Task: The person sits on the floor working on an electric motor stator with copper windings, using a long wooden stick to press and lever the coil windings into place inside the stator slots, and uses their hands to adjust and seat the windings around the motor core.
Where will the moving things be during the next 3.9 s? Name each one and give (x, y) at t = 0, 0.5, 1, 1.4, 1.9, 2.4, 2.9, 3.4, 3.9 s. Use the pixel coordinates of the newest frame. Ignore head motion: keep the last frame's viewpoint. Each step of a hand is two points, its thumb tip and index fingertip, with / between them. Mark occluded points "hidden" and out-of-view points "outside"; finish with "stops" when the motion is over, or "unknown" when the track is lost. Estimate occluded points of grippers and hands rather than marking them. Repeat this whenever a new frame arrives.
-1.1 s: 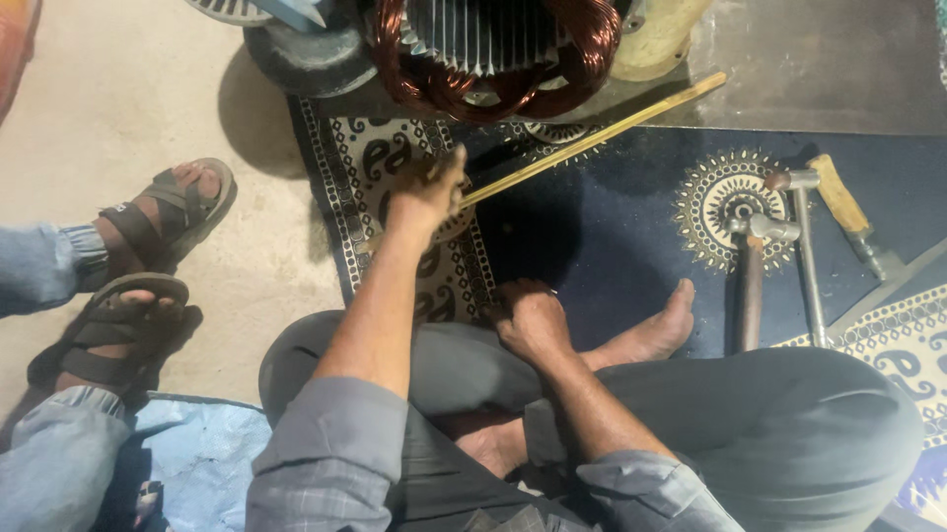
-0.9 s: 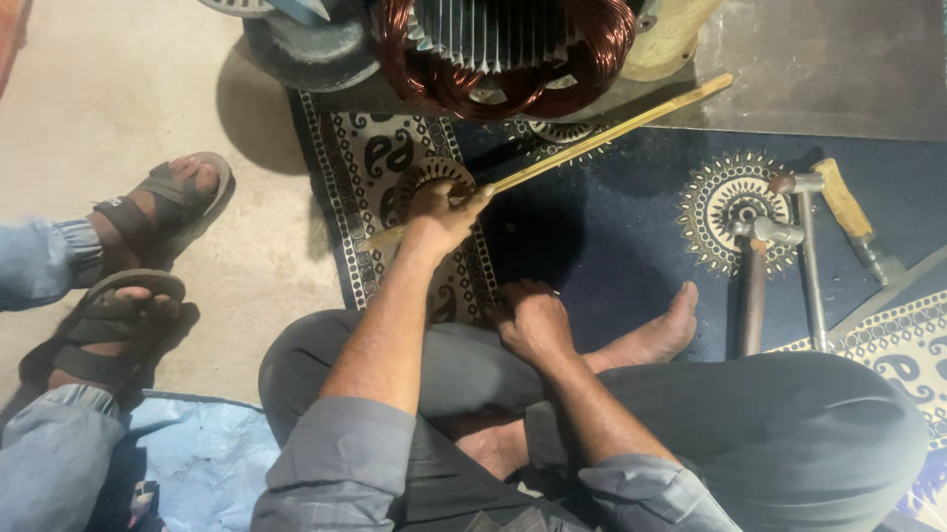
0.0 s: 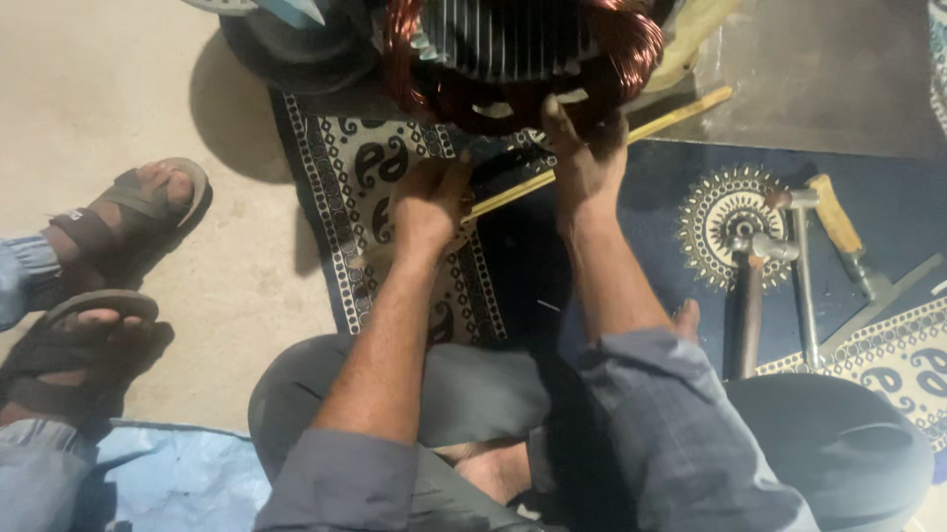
left hand: (462, 158)/(466, 175) (487, 165)/(489, 178) (459, 177)/(458, 182) (500, 222)/(471, 213) (509, 229)/(486, 227) (517, 235)/(497, 240) (517, 237)/(499, 241) stops
right hand: (554, 107)/(582, 92) (571, 90)/(598, 83) (556, 167)/(593, 137) (496, 323)/(498, 289) (487, 312)/(497, 299) (488, 314)/(494, 302) (489, 311)/(493, 294) (495, 321)/(495, 298) (495, 319)/(496, 300)

